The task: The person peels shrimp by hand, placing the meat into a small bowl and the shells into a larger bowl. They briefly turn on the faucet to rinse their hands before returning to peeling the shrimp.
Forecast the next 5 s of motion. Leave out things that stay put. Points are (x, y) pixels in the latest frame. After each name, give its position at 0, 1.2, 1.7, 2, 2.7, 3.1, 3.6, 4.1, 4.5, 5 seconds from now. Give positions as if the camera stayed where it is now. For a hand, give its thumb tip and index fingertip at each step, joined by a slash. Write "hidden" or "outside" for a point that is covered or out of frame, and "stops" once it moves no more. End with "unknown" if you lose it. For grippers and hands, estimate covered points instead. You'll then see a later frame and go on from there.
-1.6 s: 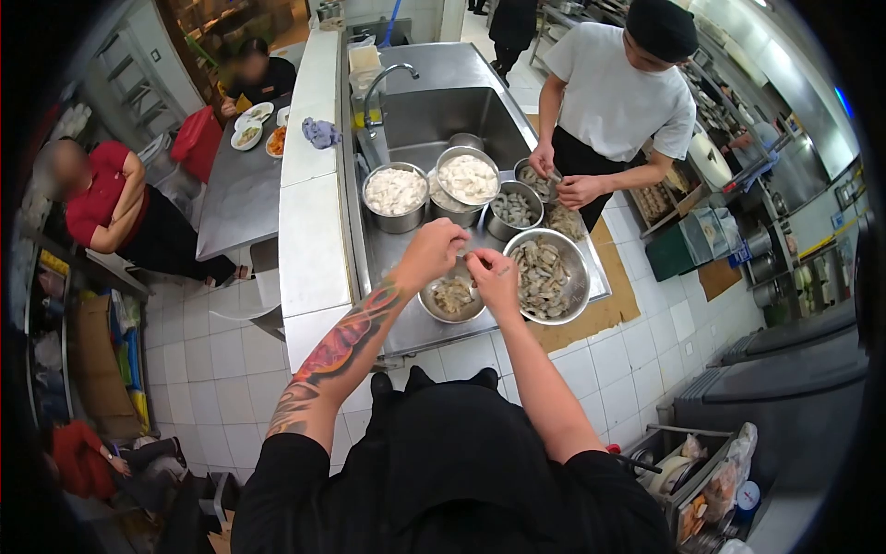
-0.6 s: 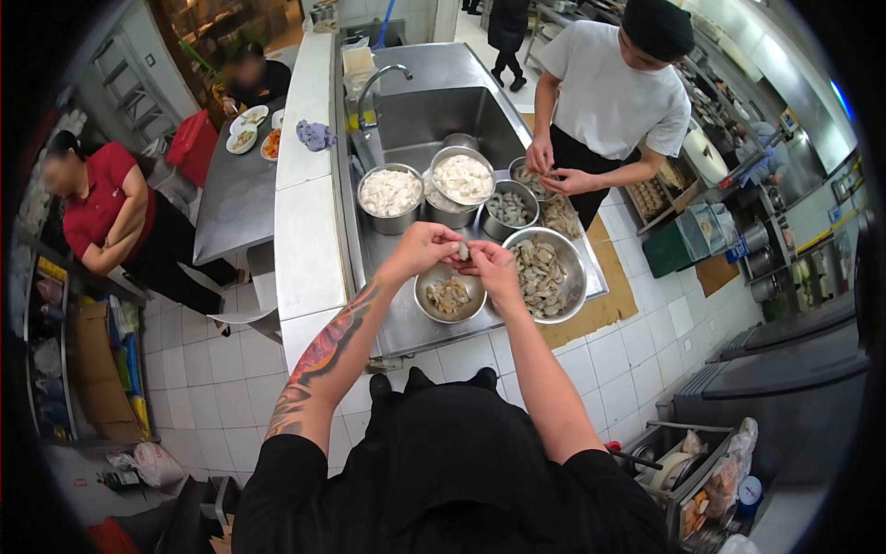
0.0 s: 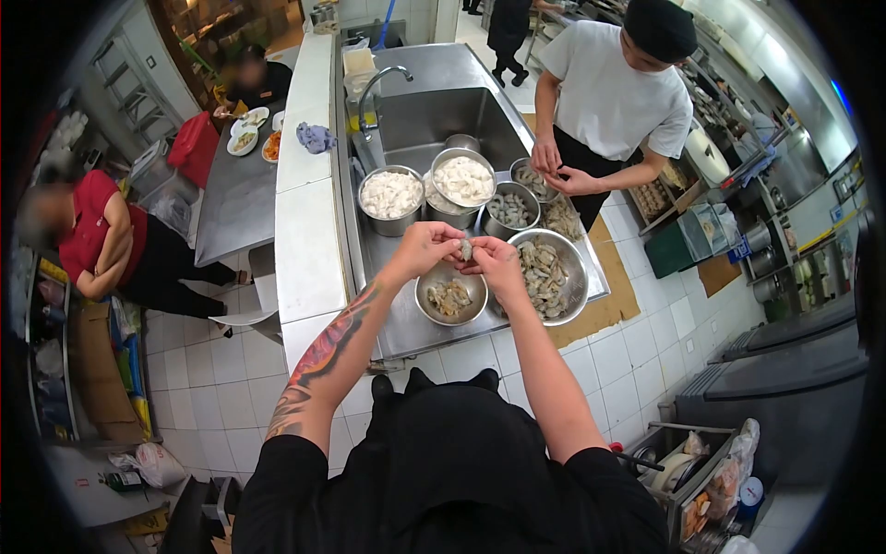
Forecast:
raw grey shrimp: (465, 249) (466, 250) (458, 263) (457, 253) (459, 254) (459, 258) (463, 261) (541, 177) hidden hidden
left hand: (459, 238)/(463, 234) (461, 249)/(464, 241) (446, 237)/(445, 235) (454, 238)/(454, 234) (453, 246)/(453, 242) (456, 249)/(454, 247) (451, 240)/(453, 236) (462, 234)/(461, 225) (458, 243)/(457, 232) (459, 255)/(459, 243)
right hand: (472, 243)/(464, 240) (474, 243)/(474, 238) (466, 263)/(463, 264) (462, 249)/(454, 259) (466, 256)/(465, 246) (462, 256)/(461, 252) (470, 253)/(461, 252) (545, 178)/(545, 175) (560, 256)/(558, 255) (533, 283)/(542, 284)

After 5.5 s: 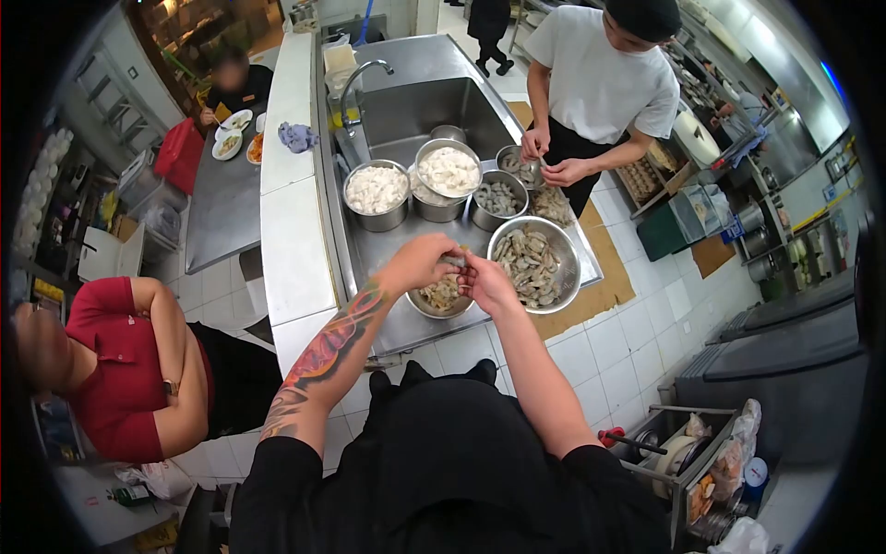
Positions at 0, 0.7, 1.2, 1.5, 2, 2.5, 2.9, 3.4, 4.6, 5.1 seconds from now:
raw grey shrimp: (455, 259) (449, 249) (447, 258) (445, 254) (444, 246) (444, 246) (444, 275) (435, 257) (450, 249) (445, 249)
left hand: (453, 267)/(457, 251) (444, 244)/(438, 241) (445, 240)/(451, 230) (440, 235)/(443, 221) (442, 233)/(444, 225) (439, 235)/(440, 226) (427, 237)/(430, 229) (432, 243)/(430, 235) (442, 243)/(450, 234) (440, 237)/(442, 232)
right hand: (469, 247)/(458, 256) (453, 242)/(453, 239) (450, 241)/(445, 247) (451, 238)/(445, 246) (444, 237)/(442, 247) (447, 238)/(445, 244) (441, 268)/(448, 263) (438, 252)/(432, 241) (457, 241)/(451, 244) (453, 239)/(446, 235)

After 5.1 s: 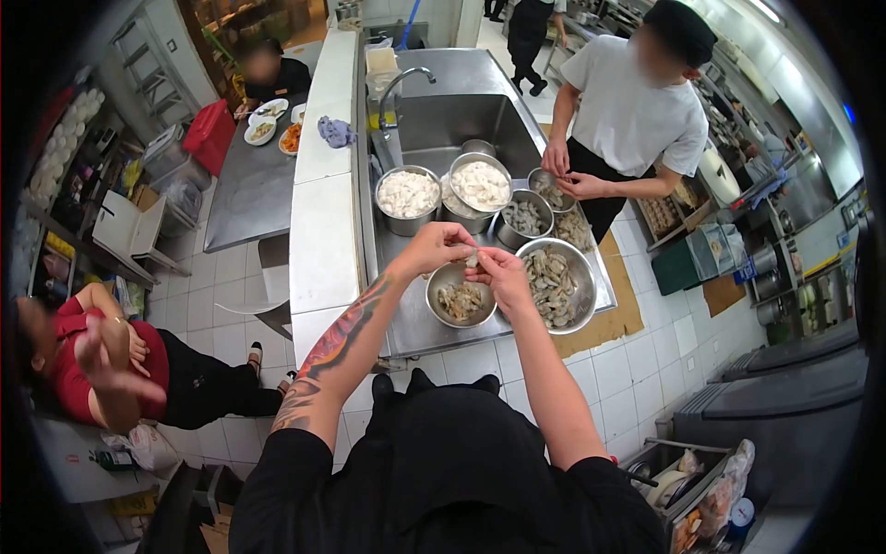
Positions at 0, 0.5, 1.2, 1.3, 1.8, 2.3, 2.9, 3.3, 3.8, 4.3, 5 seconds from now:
raw grey shrimp: (472, 259) (476, 243) (494, 262) (488, 265) (467, 266) (473, 268) (474, 269) (465, 269) (475, 278) (477, 284) (704, 203)
left hand: (469, 247)/(470, 243) (474, 250)/(473, 240) (458, 245)/(458, 237) (456, 241)/(455, 236) (465, 249)/(462, 243) (468, 257)/(467, 249) (456, 256)/(460, 247) (459, 258)/(464, 247) (464, 260)/(468, 247) (397, 151)/(366, 126) (463, 236)/(467, 219)
right hand: (481, 251)/(474, 246) (480, 245)/(480, 241) (490, 257)/(487, 255) (488, 260)/(486, 258) (474, 259)/(466, 266) (479, 257)/(476, 269) (476, 271)/(478, 267) (472, 265)/(468, 263) (480, 266)/(476, 274) (481, 273)/(479, 277) (708, 206)/(704, 203)

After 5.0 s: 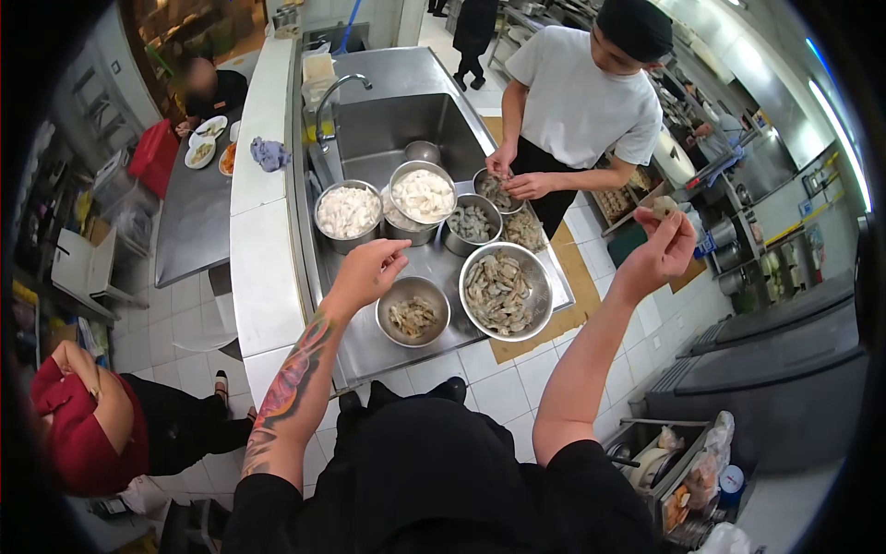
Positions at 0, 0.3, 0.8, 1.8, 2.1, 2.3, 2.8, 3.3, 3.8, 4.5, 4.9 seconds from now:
raw grey shrimp: (664, 206) (471, 256) hidden hidden hidden hidden hidden hidden hidden hidden hidden
raw grey shrimp: hidden hidden hidden (505, 305) (521, 289) (465, 286) (407, 273) (411, 279) (414, 284) (421, 301) (410, 276)
left hand: (405, 258)/(408, 239) (402, 269)/(405, 253) (419, 280)/(422, 262) (405, 292)/(404, 281) (411, 290)/(416, 277) (422, 276)/(425, 261) (406, 277)/(406, 263) (406, 283)/(417, 269) (415, 278)/(415, 270) (385, 267)/(383, 255) (408, 274)/(407, 264)
right hand: (669, 210)/(664, 206) (469, 257)/(470, 251) (536, 279)/(536, 276) (509, 306)/(511, 301) (518, 283)/(519, 277) (469, 283)/(470, 275) (416, 294)/(415, 267) (414, 284)/(414, 289) (417, 283)/(413, 290) (421, 292)/(428, 289) (416, 276)/(414, 266)

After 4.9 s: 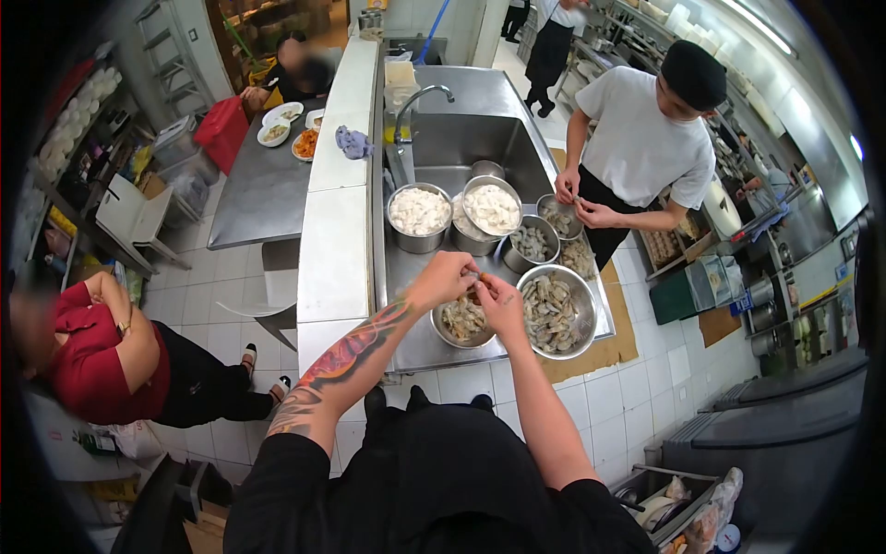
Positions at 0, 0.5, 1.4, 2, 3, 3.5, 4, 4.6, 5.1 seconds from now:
raw grey shrimp: (473, 278) (474, 280) (480, 276) (484, 277) (482, 287) (483, 278) (485, 294) (515, 304) (556, 267)
left hand: (473, 276)/(473, 267) (474, 277)/(473, 270) (477, 272)/(477, 267) (480, 275)/(483, 267) (466, 266)/(465, 260) (480, 274)/(483, 266) (467, 263)/(472, 257) (480, 301)/(483, 285) (473, 303)/(474, 286)
right hand: (479, 279)/(477, 271) (477, 284)/(476, 275) (484, 275)/(482, 268) (487, 274)/(485, 268) (492, 289)/(487, 286) (487, 278)/(480, 289) (487, 296)/(487, 300) (530, 293)/(523, 292) (558, 261)/(557, 257)

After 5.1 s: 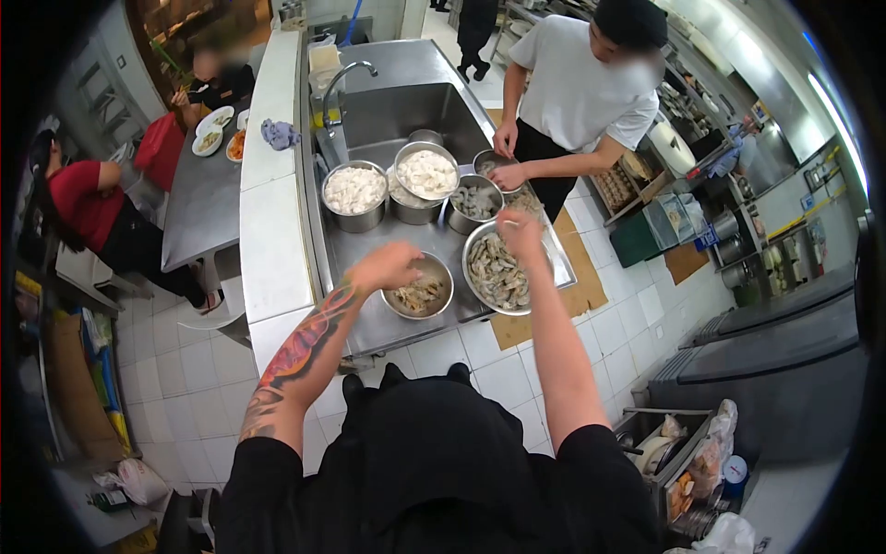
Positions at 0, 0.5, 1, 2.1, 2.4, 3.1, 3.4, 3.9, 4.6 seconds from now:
raw grey shrimp: hidden hidden (514, 276) (429, 271) (430, 271) (422, 257) (425, 256) (425, 277) (424, 257)
left hand: (419, 272)/(418, 255) (415, 278)/(414, 262) (411, 280)/(410, 265) (425, 277)/(424, 266) (422, 275)/(423, 265) (416, 255)/(422, 245) (424, 252)/(426, 244) (406, 247)/(410, 241) (418, 254)/(417, 249)
right hand: (502, 215)/(500, 212) (444, 278)/(444, 274) (515, 273)/(518, 271) (428, 262)/(421, 259) (432, 266)/(424, 263) (421, 259)/(419, 265) (427, 255)/(424, 258) (424, 278)/(425, 268) (426, 256)/(420, 254)

